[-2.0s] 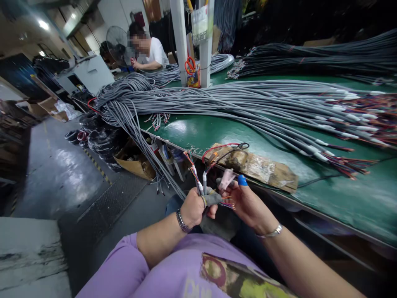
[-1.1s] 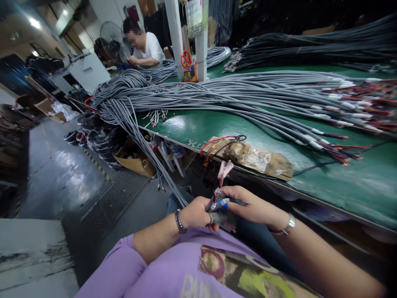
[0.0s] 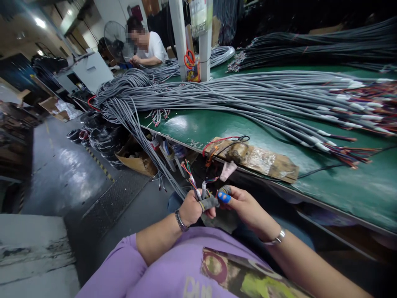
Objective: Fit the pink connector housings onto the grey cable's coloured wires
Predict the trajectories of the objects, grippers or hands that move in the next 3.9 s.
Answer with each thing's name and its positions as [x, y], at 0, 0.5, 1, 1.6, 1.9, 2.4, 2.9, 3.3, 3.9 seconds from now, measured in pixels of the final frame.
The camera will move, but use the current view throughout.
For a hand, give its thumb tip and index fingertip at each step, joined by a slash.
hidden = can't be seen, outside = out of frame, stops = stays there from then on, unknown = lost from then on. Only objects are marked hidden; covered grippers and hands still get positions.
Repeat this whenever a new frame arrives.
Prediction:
left hand: [217, 199]/[215, 207] [210, 186]/[210, 194] [228, 208]/[218, 216] [222, 202]/[214, 214] [220, 198]/[213, 211] [219, 197]/[213, 211] [220, 198]/[213, 211] [215, 194]/[212, 203] [215, 195]/[212, 208]
right hand: [218, 193]/[220, 199] [215, 202]/[219, 208] [214, 196]/[218, 200] [217, 197]/[218, 200] [218, 196]/[220, 202] [216, 194]/[218, 198] [215, 193]/[216, 196] [226, 187]/[223, 193] [217, 194]/[217, 196]

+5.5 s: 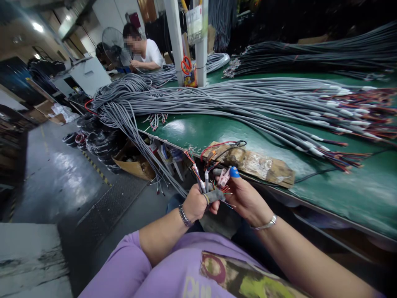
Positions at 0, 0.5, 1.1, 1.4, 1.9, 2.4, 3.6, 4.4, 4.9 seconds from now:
grey cables with coloured wire ends: [204, 186] [201, 190] [201, 189] [203, 188] [198, 193] [198, 188] [195, 188] [198, 186] [196, 189]
left hand: [225, 189]/[219, 199] [221, 195]/[217, 204] [220, 188]/[217, 199] [223, 190]/[219, 200] [219, 195]/[216, 202] [217, 188]/[217, 197] [214, 187]/[214, 195] [216, 185]/[216, 193] [214, 189]/[213, 198]
right hand: [233, 168]/[217, 175] [231, 168]/[221, 177] [230, 169]/[222, 181] [229, 170]/[216, 180] [230, 170]/[221, 177] [233, 171]/[219, 181] [230, 171]/[223, 177] [233, 165]/[220, 172] [240, 169]/[220, 176]

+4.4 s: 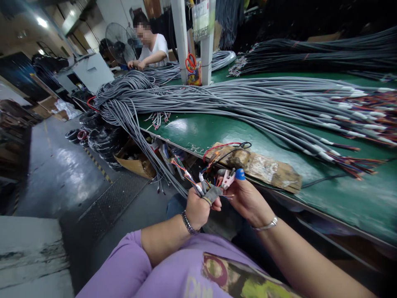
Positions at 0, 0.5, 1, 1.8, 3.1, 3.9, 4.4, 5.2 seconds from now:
grey cables with coloured wire ends: [200, 188] [198, 191] [201, 200] [202, 199] [197, 196] [202, 189] [201, 193] [196, 196]
left hand: [219, 187]/[218, 195] [217, 192]/[216, 201] [223, 204]/[218, 214] [224, 202]/[217, 211] [216, 195]/[213, 203] [221, 189]/[218, 199] [219, 193]/[215, 203] [214, 194]/[210, 203]
right hand: [238, 168]/[223, 174] [245, 172]/[223, 179] [219, 198]/[217, 198] [220, 195]/[220, 200] [226, 192]/[229, 198] [237, 169]/[225, 179] [242, 172]/[226, 181] [223, 213]/[220, 207]

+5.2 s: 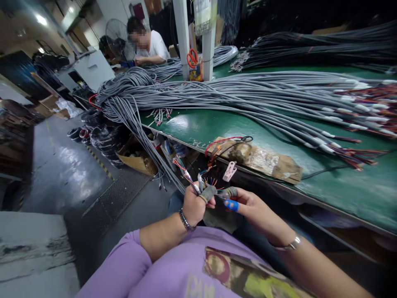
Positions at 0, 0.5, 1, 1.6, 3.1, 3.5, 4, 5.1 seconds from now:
grey cables with coloured wire ends: [198, 188] [199, 189] [205, 189] [203, 186] [201, 190] [199, 187] [199, 188] [206, 182]
left hand: [216, 186]/[212, 195] [216, 188]/[212, 197] [224, 197]/[216, 207] [222, 190]/[215, 199] [219, 191]/[213, 201] [216, 187]/[211, 197] [217, 187]/[212, 199] [224, 182]/[220, 192]
right hand: [225, 203]/[221, 198] [222, 197]/[221, 201] [225, 199]/[224, 204] [227, 205]/[227, 209] [220, 192]/[222, 196] [222, 188]/[222, 193] [223, 188]/[227, 194] [239, 161]/[228, 169]

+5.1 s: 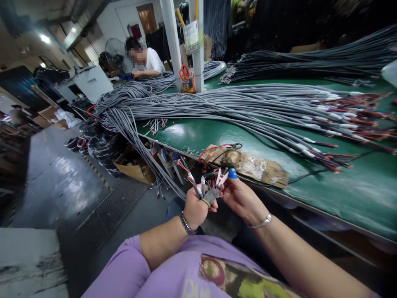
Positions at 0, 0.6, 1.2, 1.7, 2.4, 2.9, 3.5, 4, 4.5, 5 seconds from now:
grey cables with coloured wire ends: [199, 189] [197, 191] [196, 190] [196, 189] [192, 196] [189, 189] [192, 186] [191, 189] [196, 194] [201, 201]
left hand: [216, 189]/[214, 198] [214, 191]/[213, 199] [213, 188]/[211, 197] [213, 188]/[211, 197] [214, 201]/[212, 204] [210, 190]/[210, 191] [212, 188]/[212, 189] [210, 193]/[210, 194] [212, 196]/[214, 199] [221, 211]/[222, 209]
right hand: [230, 168]/[220, 175] [233, 168]/[217, 175] [229, 170]/[221, 176] [229, 170]/[221, 175] [216, 193]/[217, 197] [227, 172]/[218, 183] [231, 168]/[218, 175] [235, 171]/[224, 180] [230, 186]/[226, 190] [218, 203]/[214, 196]

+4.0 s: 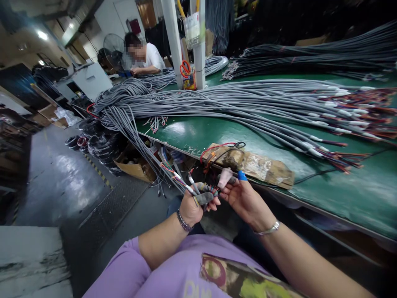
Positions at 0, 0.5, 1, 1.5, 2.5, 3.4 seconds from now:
grey cables with coloured wire ends: [193, 190] [197, 194] [203, 202] [198, 206] [208, 203] [194, 198]
left hand: [212, 194]/[212, 195] [214, 197]/[216, 199] [223, 212]/[224, 210] [217, 212]/[222, 203] [226, 212]/[222, 216] [211, 197]/[207, 206]
right hand: [238, 171]/[226, 180] [233, 187]/[229, 190] [220, 204]/[216, 197] [224, 204]/[220, 200] [220, 204]/[224, 207] [218, 196]/[215, 200]

